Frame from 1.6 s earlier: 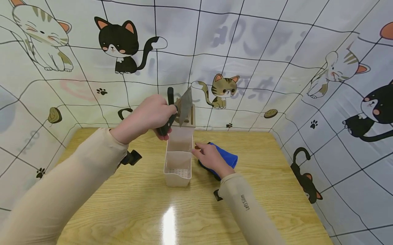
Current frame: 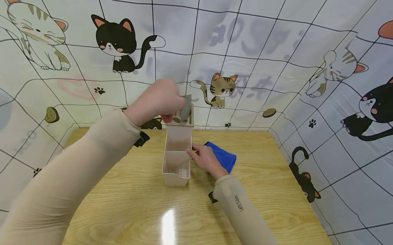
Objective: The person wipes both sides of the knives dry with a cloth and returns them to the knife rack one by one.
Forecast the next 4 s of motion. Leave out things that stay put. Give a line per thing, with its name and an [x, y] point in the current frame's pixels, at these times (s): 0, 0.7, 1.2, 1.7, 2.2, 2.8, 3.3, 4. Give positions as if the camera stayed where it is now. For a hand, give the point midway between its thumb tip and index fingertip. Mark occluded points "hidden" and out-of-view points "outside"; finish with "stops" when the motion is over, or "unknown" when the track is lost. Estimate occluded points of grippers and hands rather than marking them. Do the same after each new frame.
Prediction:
cleaver with black handle: [184, 108] [186, 110] [189, 105] [190, 97] [190, 92] [192, 92] stops
left hand: [176, 107] [184, 102] [185, 95] [191, 93] [191, 86] [196, 86] [199, 89] [198, 94]

